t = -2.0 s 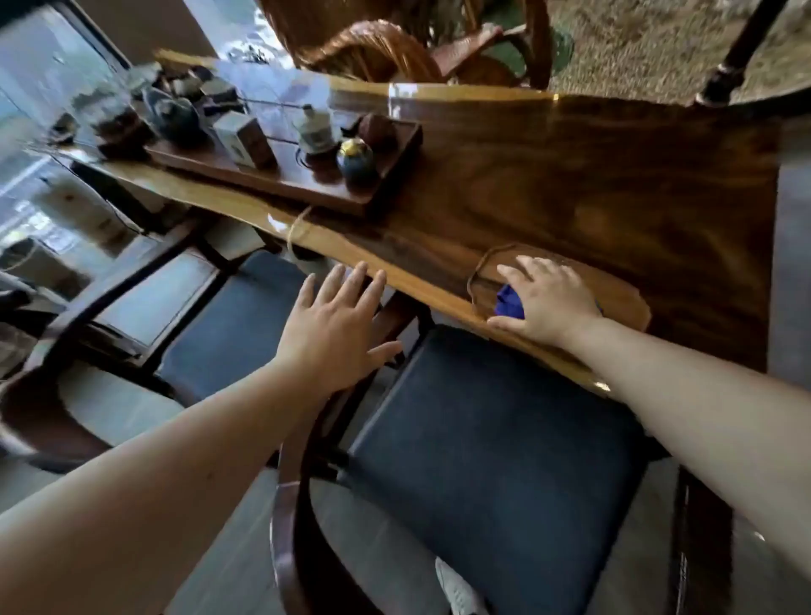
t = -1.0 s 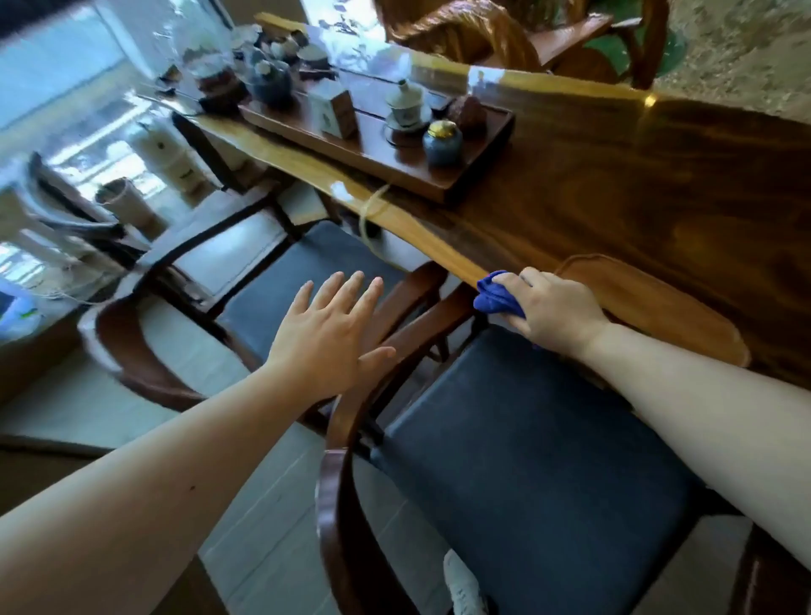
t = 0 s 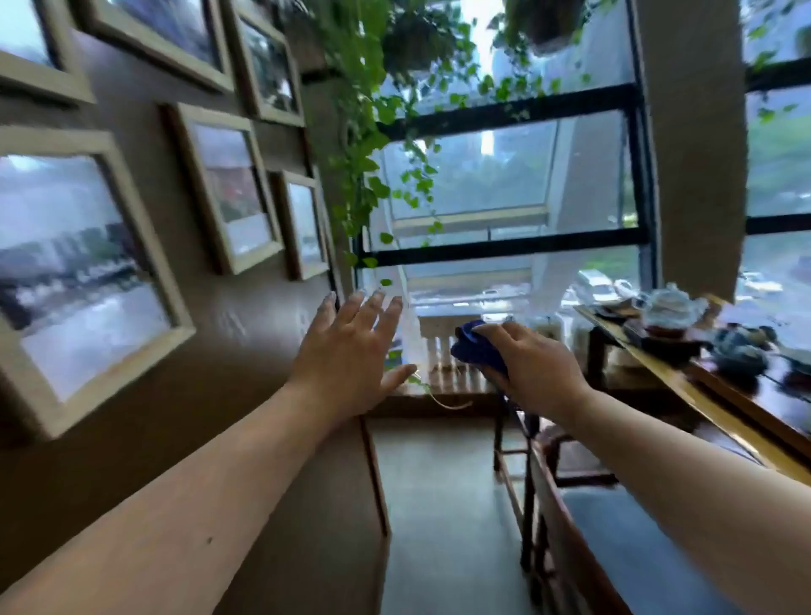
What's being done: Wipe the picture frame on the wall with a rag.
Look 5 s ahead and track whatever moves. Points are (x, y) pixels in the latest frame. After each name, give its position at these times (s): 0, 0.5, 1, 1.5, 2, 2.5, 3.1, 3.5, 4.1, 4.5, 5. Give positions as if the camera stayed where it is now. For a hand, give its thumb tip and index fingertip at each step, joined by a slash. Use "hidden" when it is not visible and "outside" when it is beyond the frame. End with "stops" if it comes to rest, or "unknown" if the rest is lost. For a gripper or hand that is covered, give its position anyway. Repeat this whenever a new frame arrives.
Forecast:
blue rag: (476, 345) (348, 228) (264, 160) (221, 153) (241, 170) (261, 192) (270, 220) (262, 251) (276, 194) (226, 79) outside
left hand: (412, 368)/(390, 302) (335, 242)/(311, 191) (236, 179)/(206, 109) (226, 183)/(197, 103) (227, 186)/(197, 104) (225, 187)/(194, 105) (224, 188)/(195, 104) (225, 187)/(194, 104) (231, 179)/(196, 101) (173, 63)/outside (161, 28)/outside
right hand: (479, 369)/(478, 331) (347, 244)/(344, 218) (265, 175)/(258, 143) (229, 177)/(219, 143) (245, 191)/(233, 160) (263, 209)/(251, 179) (273, 236)/(263, 213) (262, 262)/(239, 242) (277, 207)/(264, 181) (225, 95)/(215, 56) outside

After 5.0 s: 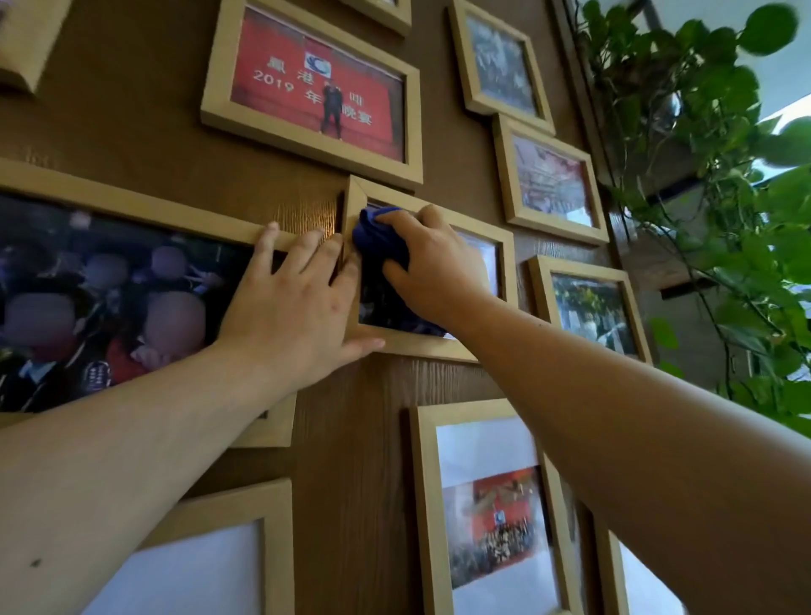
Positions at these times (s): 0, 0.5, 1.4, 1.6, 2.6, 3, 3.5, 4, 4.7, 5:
blue rag: (379, 238) (481, 276) (431, 318) (390, 312) (473, 326) (269, 278) outside (223, 303) (215, 359) outside
left hand: (390, 331)/(352, 248) (389, 335)/(351, 249) (398, 336)/(348, 253) (385, 356)/(347, 258) (334, 344)/(300, 215) (23, 373)/(14, 212) outside outside outside outside
right hand: (382, 259)/(382, 214) (487, 283)/(490, 252) (427, 323)/(423, 305) (375, 313)/(371, 301) (464, 341)/(456, 298) (266, 308)/(258, 241) outside (213, 312)/(231, 270) (202, 371)/(221, 319) outside

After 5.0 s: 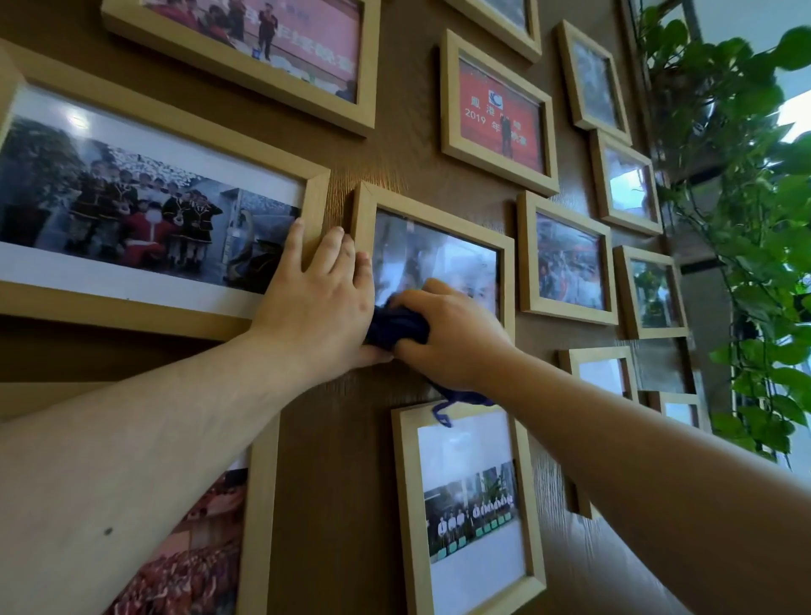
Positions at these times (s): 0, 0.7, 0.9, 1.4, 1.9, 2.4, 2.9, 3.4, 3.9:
blue rag: (398, 328) (495, 347) (527, 368) (512, 445) (437, 471) (489, 486) (516, 510) (474, 575) (496, 604)
left hand: (396, 342)/(363, 242) (400, 348)/(362, 239) (410, 348)/(374, 240) (439, 509)/(433, 394) (427, 490)/(442, 398) (430, 498)/(439, 396) stops
right hand: (391, 337)/(386, 309) (492, 358)/(483, 332) (521, 381)/(516, 343) (511, 459)/(514, 416) (438, 503)/(431, 448) (489, 509)/(491, 473) (520, 539)/(510, 498) (483, 614)/(462, 560) outside/(491, 582)

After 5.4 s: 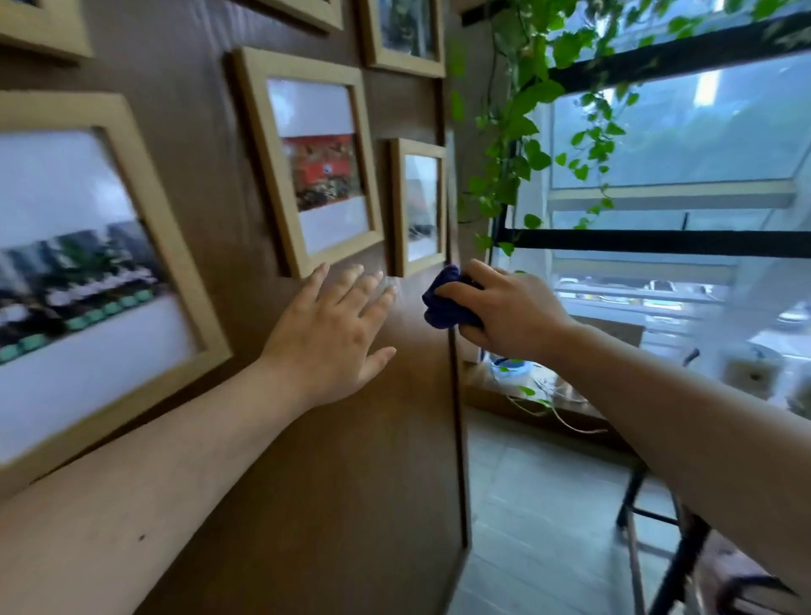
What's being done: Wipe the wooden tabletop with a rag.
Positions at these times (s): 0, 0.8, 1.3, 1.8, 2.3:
blue rag: (449, 301) outside hidden hidden hidden
left hand: (396, 350)/(389, 286) outside/(793, 604) unknown
right hand: (463, 328)/(446, 291) outside unknown

